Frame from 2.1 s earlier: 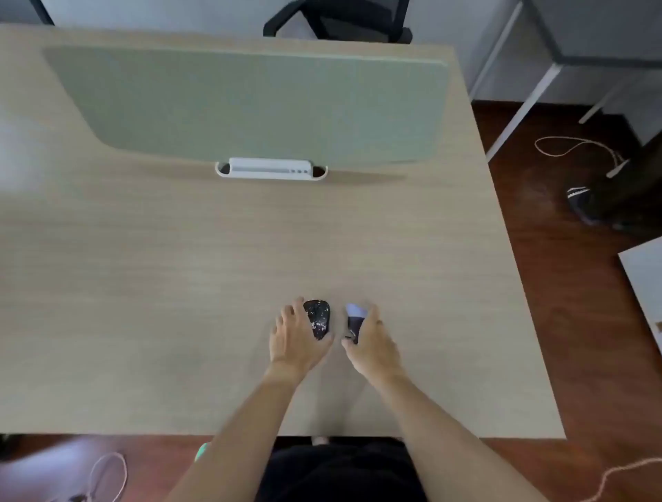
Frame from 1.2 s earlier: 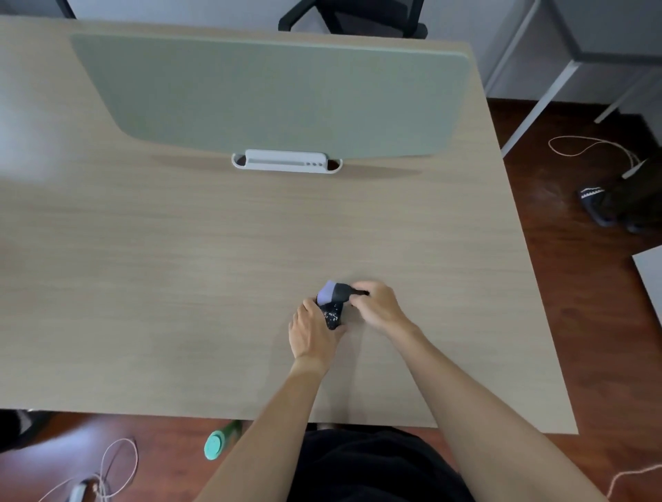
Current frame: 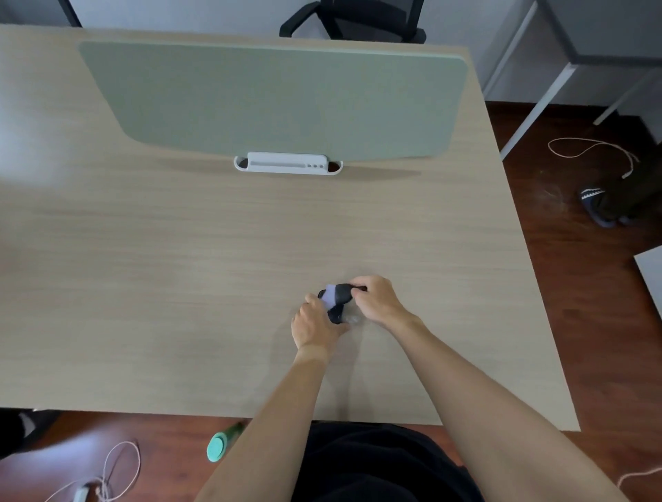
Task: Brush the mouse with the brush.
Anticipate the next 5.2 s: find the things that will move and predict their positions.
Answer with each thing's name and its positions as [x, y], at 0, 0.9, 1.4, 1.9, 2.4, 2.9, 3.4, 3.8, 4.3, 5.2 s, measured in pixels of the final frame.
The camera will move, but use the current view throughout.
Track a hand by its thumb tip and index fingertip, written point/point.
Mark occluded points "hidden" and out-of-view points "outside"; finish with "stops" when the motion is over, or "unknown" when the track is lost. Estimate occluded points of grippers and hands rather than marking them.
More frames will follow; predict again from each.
black brush with lavender bristles: [342, 293] [349, 285] [357, 290] [355, 294] [343, 296] [338, 296] [341, 299] [364, 310] [362, 314] [346, 312]
left hand: [349, 323]/[317, 311] [355, 324]/[319, 313] [352, 326]/[322, 318] [352, 326]/[323, 319] [357, 321]/[317, 308] [335, 339]/[333, 288] [338, 340]/[332, 293] [341, 340]/[318, 297] [341, 339]/[323, 290] [318, 320]/[314, 300]
right hand: [361, 294]/[350, 298] [364, 278]/[361, 280] [371, 284]/[367, 285] [368, 290]/[364, 289] [357, 292]/[353, 290] [349, 294]/[346, 292] [353, 297]/[350, 293] [378, 308]/[372, 304] [376, 311]/[368, 306] [361, 311]/[354, 306]

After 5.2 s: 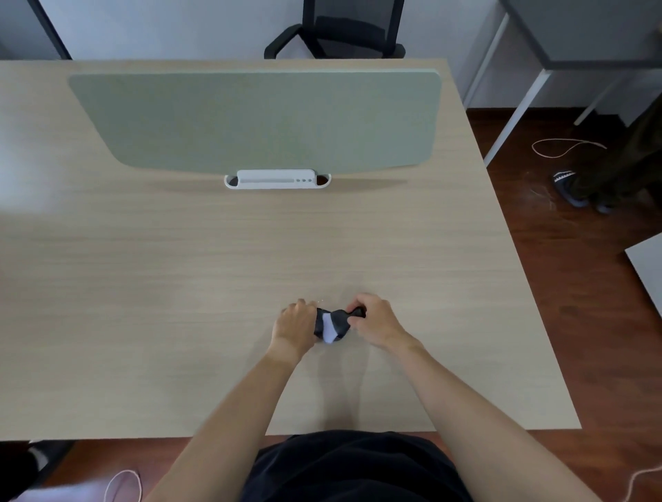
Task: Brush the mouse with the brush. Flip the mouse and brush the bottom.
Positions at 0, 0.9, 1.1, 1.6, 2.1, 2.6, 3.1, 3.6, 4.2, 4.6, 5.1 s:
black brush with lavender bristles: [340, 322] [361, 317] [338, 326] [340, 309] [350, 308] [363, 307] [357, 310] [339, 313] [351, 315] [330, 318] [342, 312]
left hand: [314, 332]/[309, 312] [321, 342]/[311, 317] [322, 333]/[309, 322] [328, 344]/[309, 319] [330, 343]/[307, 322] [326, 342]/[309, 322] [323, 346]/[312, 320] [318, 347]/[309, 299] [306, 335]/[316, 307] [305, 323]/[319, 303] [337, 337]/[319, 303]
right hand: [355, 320]/[348, 316] [378, 318]/[365, 315] [354, 327]/[344, 324] [354, 314]/[348, 309] [362, 301]/[356, 301] [376, 303]/[369, 303] [368, 304]/[365, 305] [348, 309]/[346, 307] [361, 312]/[359, 311] [340, 316]/[338, 313] [354, 308]/[352, 307]

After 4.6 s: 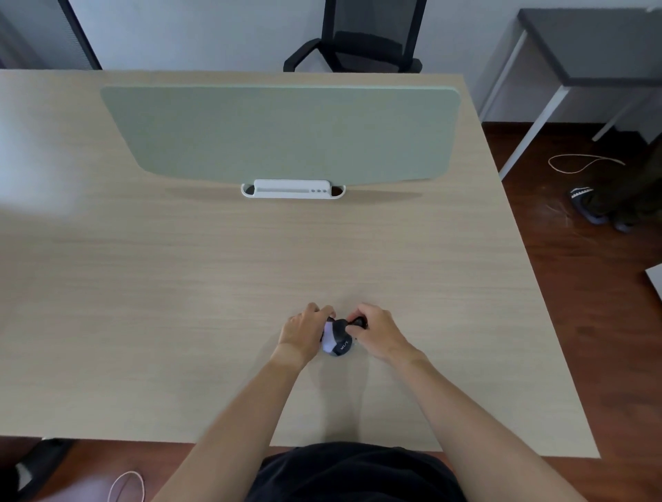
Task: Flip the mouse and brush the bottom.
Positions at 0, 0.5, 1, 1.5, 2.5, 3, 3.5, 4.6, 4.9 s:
black brush with lavender bristles: [340, 330] [353, 324] [359, 319] [352, 313] [347, 307] [345, 311] [351, 310] [337, 318] [350, 328]
left hand: [315, 333]/[330, 314] [347, 350]/[330, 314] [338, 358]/[330, 305] [335, 366]/[320, 301] [333, 371]/[314, 300] [333, 372]/[309, 299] [333, 372]/[313, 302] [331, 372]/[325, 318] [332, 369]/[315, 309]
right hand: [351, 328]/[349, 325] [365, 320]/[363, 319] [371, 317]/[368, 315] [363, 309]/[362, 307] [354, 305]/[358, 307] [348, 311]/[356, 314] [355, 313]/[361, 316] [342, 320]/[346, 321] [362, 329]/[363, 328]

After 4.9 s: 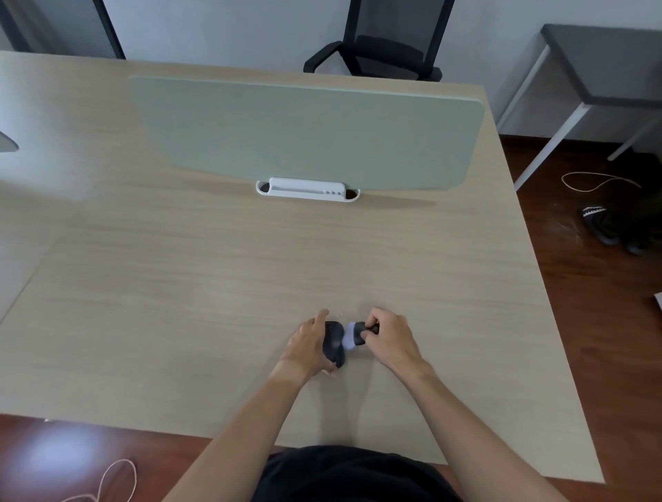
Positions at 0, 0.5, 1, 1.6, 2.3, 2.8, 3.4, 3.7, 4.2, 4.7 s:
black brush with lavender bristles: [359, 333] [366, 339] [356, 336] [342, 328] [353, 321] [361, 329] [368, 329] [346, 343] [348, 344] [350, 327]
left hand: [338, 373]/[324, 311] [340, 373]/[330, 314] [339, 375]/[325, 312] [336, 374]/[324, 304] [343, 358]/[335, 318] [331, 358]/[323, 321] [322, 357]/[332, 331] [318, 355]/[330, 334] [310, 350]/[332, 333] [307, 346]/[330, 312]
right hand: [371, 335]/[372, 334] [377, 342]/[379, 340] [367, 340]/[371, 340] [348, 326]/[352, 326] [361, 321]/[365, 320] [370, 328]/[372, 327] [376, 329]/[379, 326] [354, 342]/[357, 338] [357, 345]/[359, 341] [356, 333]/[361, 331]

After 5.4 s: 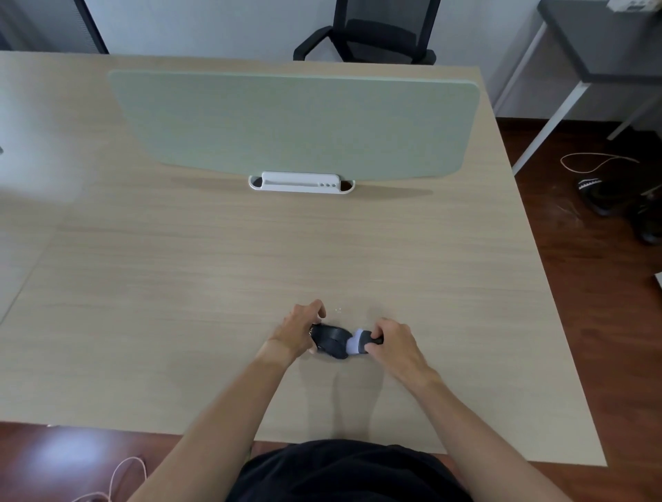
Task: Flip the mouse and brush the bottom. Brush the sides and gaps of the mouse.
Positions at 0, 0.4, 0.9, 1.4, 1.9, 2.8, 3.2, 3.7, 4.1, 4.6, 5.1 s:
black computer mouse: [330, 341] [330, 334] [327, 328] [326, 325] [324, 323] [326, 335] [325, 335] [333, 341] stops
black brush with lavender bristles: [365, 342] [359, 328] [354, 332] [347, 335] [345, 324] [339, 331] [341, 328] [339, 331] [344, 329] [335, 356] [340, 353]
left hand: [310, 349]/[319, 318] [313, 351]/[318, 326] [315, 351]/[313, 328] [318, 349]/[309, 326] [324, 350]/[313, 305] [318, 358]/[311, 328] [314, 364]/[327, 316] [314, 350]/[323, 313] [307, 344]/[325, 322] [307, 351]/[321, 333] [316, 352]/[314, 334]
right hand: [377, 346]/[378, 344] [367, 340]/[372, 340] [368, 343]/[369, 341] [359, 344]/[361, 342] [351, 331]/[356, 329] [351, 331]/[357, 341] [347, 322]/[344, 331] [349, 334]/[352, 330] [361, 335]/[358, 330] [352, 355]/[348, 351] [357, 358]/[350, 356]

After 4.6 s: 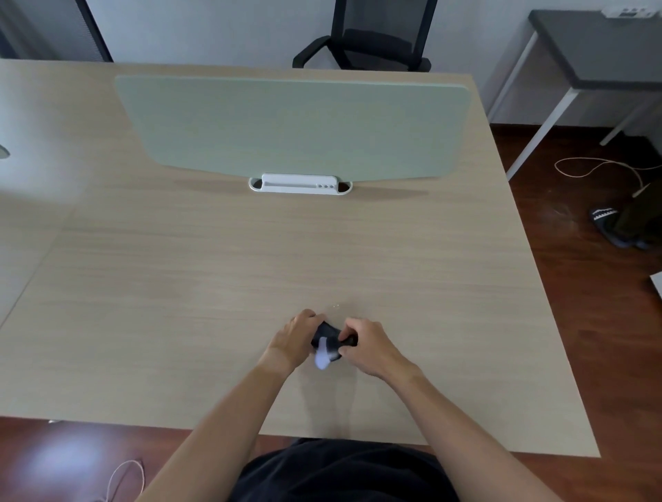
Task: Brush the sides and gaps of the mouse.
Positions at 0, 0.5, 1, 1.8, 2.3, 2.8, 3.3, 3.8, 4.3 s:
black brush with lavender bristles: [333, 349] [338, 345] [344, 342] [361, 327] [359, 321] [357, 315] [350, 317] [364, 314] [362, 320]
left hand: [306, 346]/[319, 329] [315, 347]/[313, 329] [317, 349]/[310, 330] [322, 351]/[312, 330] [317, 350]/[311, 329] [314, 347]/[310, 331] [313, 342]/[309, 328] [310, 346]/[310, 328] [310, 351]/[310, 330]
right hand: [350, 348]/[345, 344] [355, 351]/[348, 348] [361, 351]/[360, 352] [375, 340]/[379, 341] [371, 333]/[372, 331] [368, 320]/[369, 320] [361, 313]/[357, 312] [375, 306]/[370, 310] [371, 314]/[368, 315]

